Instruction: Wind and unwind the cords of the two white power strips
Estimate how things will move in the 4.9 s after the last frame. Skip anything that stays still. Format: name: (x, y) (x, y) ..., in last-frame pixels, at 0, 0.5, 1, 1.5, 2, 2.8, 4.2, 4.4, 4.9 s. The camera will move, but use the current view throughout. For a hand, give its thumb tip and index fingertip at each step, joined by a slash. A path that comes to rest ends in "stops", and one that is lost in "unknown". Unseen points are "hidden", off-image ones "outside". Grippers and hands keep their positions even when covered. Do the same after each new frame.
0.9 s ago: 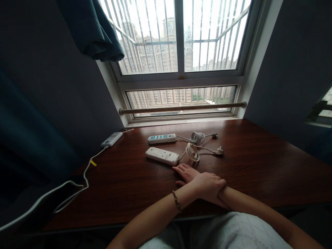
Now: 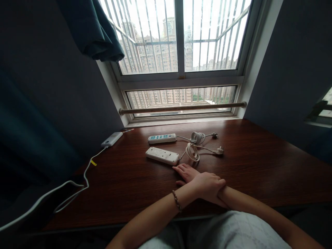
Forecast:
left hand: (198, 178)/(186, 166) (198, 174)/(187, 164) (197, 170)/(187, 161) (198, 171)/(187, 162) (200, 174)/(187, 164) (206, 191)/(192, 172) (210, 188)/(192, 169) (208, 192)/(191, 171) (208, 180)/(195, 168)

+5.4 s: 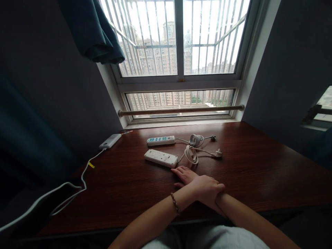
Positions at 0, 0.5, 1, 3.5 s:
left hand: (193, 176)/(187, 164) (191, 174)/(187, 162) (194, 172)/(188, 162) (195, 192)/(193, 174)
right hand: (174, 187)/(171, 170) (175, 184)/(172, 170) (175, 184)/(171, 170) (175, 190)/(170, 181)

